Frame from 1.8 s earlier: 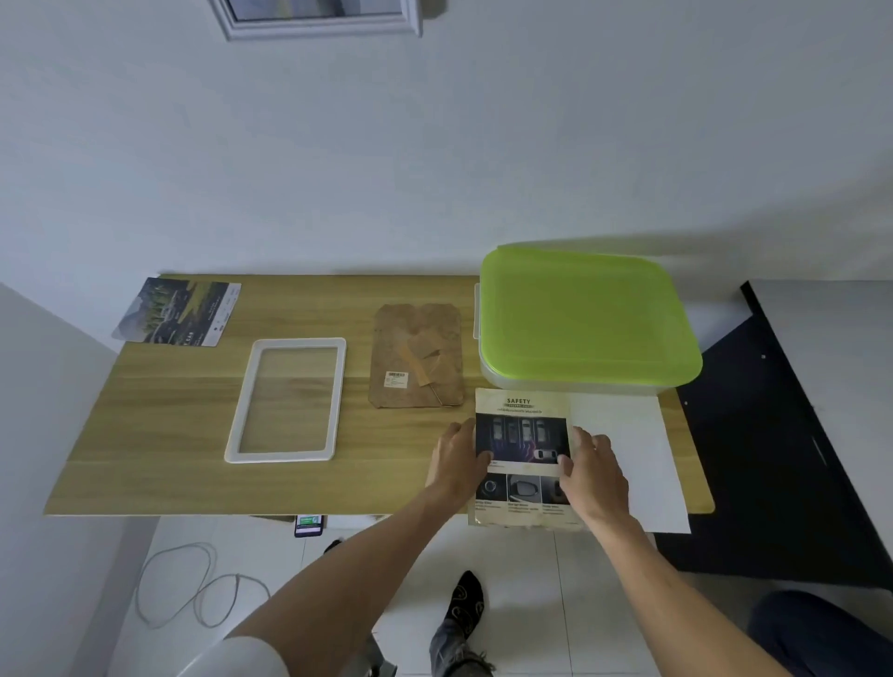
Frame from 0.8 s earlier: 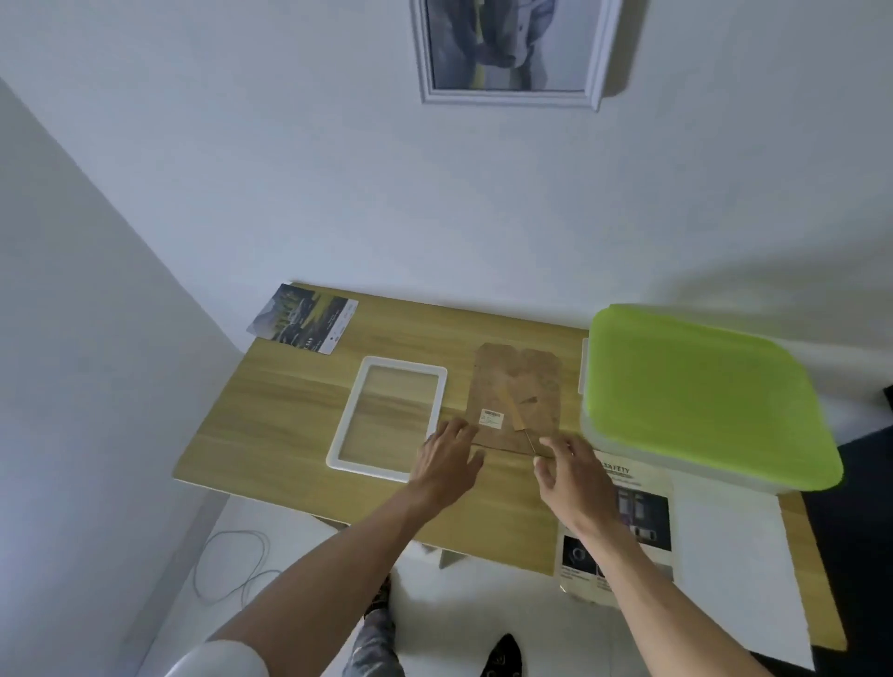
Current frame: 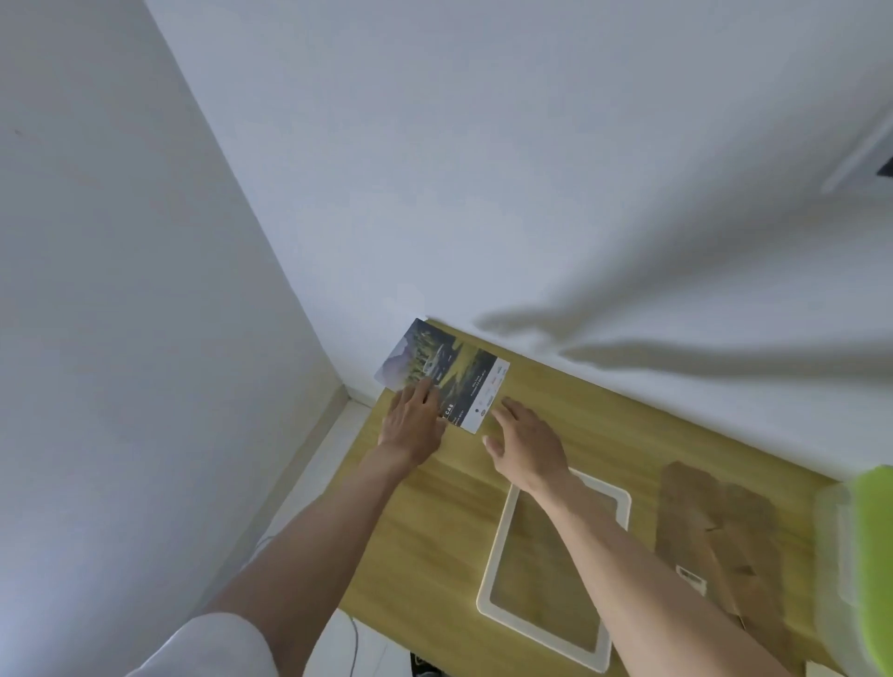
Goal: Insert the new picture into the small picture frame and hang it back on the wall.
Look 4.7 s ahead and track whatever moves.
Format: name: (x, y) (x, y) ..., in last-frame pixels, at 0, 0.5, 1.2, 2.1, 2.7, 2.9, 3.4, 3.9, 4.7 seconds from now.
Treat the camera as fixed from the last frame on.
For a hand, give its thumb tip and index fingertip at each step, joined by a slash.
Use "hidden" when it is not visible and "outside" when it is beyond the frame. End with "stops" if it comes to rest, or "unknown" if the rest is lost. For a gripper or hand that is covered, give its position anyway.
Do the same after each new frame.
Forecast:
car picture with specification sheet on its back: (445, 371) (447, 379) (477, 419) (614, 535) (564, 565) (561, 562) (558, 559) (554, 557) (567, 554)
left hand: (443, 415)/(438, 384) (439, 424)/(433, 405) (451, 408)/(449, 396) (552, 526)/(561, 508) (513, 547)/(517, 507) (510, 539)/(520, 512) (502, 528)/(514, 502) (497, 525)/(512, 503) (684, 583)/(675, 539)
right hand: (489, 429)/(495, 399) (462, 422)/(470, 409) (519, 428)/(508, 427) (665, 581)/(673, 558) (606, 601)/(623, 559) (601, 602)/(620, 557) (594, 595)/(614, 556) (588, 592)/(609, 553) (749, 604)/(782, 580)

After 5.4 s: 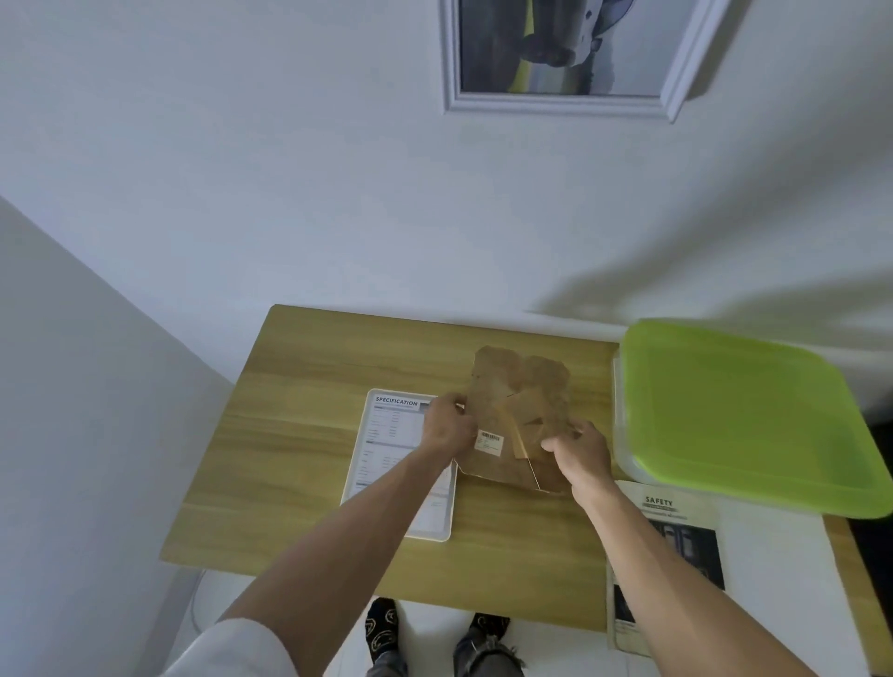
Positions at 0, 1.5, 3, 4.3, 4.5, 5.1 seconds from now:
car picture with specification sheet on its back: (396, 454) hidden hidden hidden hidden outside
small white picture frame: (399, 463) (399, 463) (399, 463) (478, 354) (593, 314) outside
brown frame backing board: (516, 420) (410, 458) (411, 465) (503, 359) hidden hidden
left hand: (470, 422)/(474, 409) (358, 492)/(351, 479) (367, 497)/(389, 397) (468, 354)/(484, 344) (588, 353)/(599, 333) (866, 119)/(879, 74)
right hand: (549, 444)/(563, 425) (431, 509)/(446, 469) (433, 499)/(437, 406) (535, 299)/(535, 304) (610, 271)/(606, 300) outside

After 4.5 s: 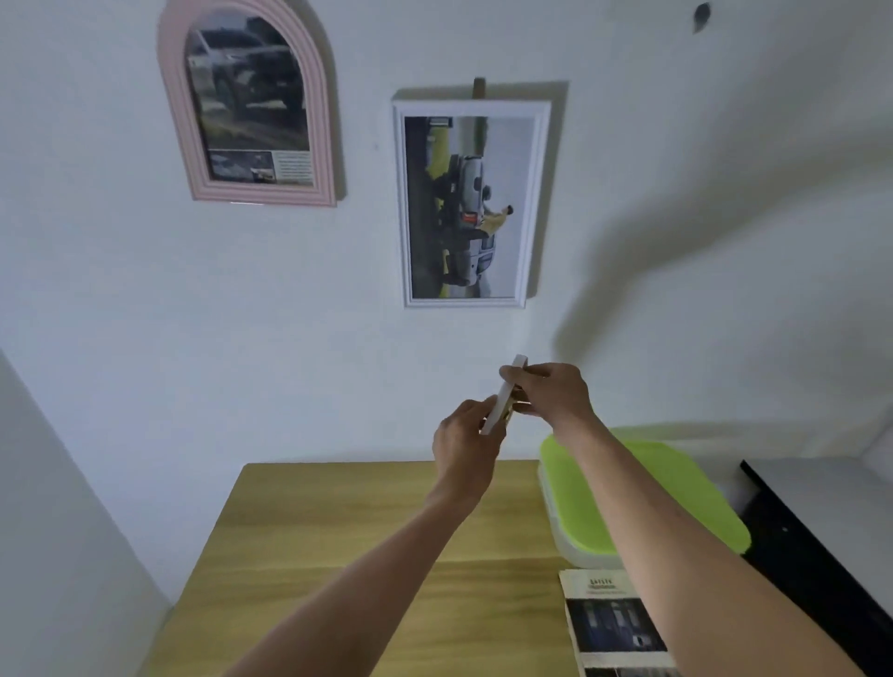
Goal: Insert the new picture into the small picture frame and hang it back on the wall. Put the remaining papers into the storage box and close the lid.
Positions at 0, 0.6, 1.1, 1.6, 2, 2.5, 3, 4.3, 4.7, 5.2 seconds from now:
car picture with specification sheet on its back: hidden (627, 341) (659, 203) (686, 126) (678, 122) (679, 122) (684, 122) hidden hidden hidden
small white picture frame: (502, 398) (639, 343) (669, 201) (694, 123) (685, 119) stops
green storage box lid: (656, 496) (656, 496) (656, 496) (656, 496) (656, 496) (656, 496) (656, 496) (632, 495) (622, 487) (520, 497)
left hand: (504, 419)/(508, 408) (567, 302)/(568, 290) (618, 159)/(596, 144) (649, 80)/(642, 52) (643, 87)/(636, 65) (646, 88)/(625, 60) (633, 138)/(600, 127) (592, 506)/(570, 511) (581, 501)/(560, 498) (470, 525)/(425, 499)
right hand: (504, 372)/(507, 388) (696, 284)/(690, 274) (723, 173)/(733, 140) (746, 92)/(754, 64) (732, 92)/(741, 70) (731, 100)/(743, 81) (737, 154)/(745, 142) (720, 501)/(738, 508) (702, 495)/(704, 476) (597, 506)/(598, 479)

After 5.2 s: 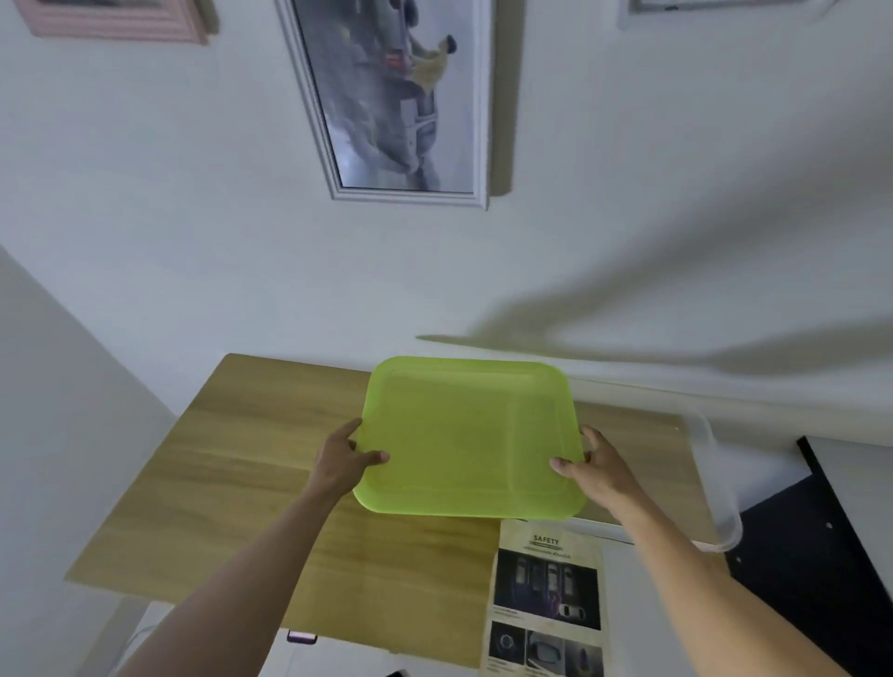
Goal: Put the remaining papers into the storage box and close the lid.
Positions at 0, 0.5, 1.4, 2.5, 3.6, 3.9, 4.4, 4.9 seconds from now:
green storage box lid: (470, 437) (377, 447) (387, 452) stops
papers (safety leaflet and white sheet): (600, 607) (600, 607) (600, 607) (609, 633) (609, 620) (627, 546) (627, 446) (612, 472)
left hand: (393, 460)/(360, 422) (301, 466)/(279, 429) (362, 455)/(358, 439) (528, 627)/(484, 593) (507, 636)/(500, 587) (527, 560)/(517, 516) (548, 448)/(543, 418) (549, 467)/(531, 433)
right hand: (549, 468)/(567, 435) (443, 475)/(483, 449) (476, 479)/(477, 453) (681, 653)/(715, 624) (712, 650)/(710, 610) (730, 566)/(731, 531) (709, 458)/(717, 434) (682, 476)/(698, 444)

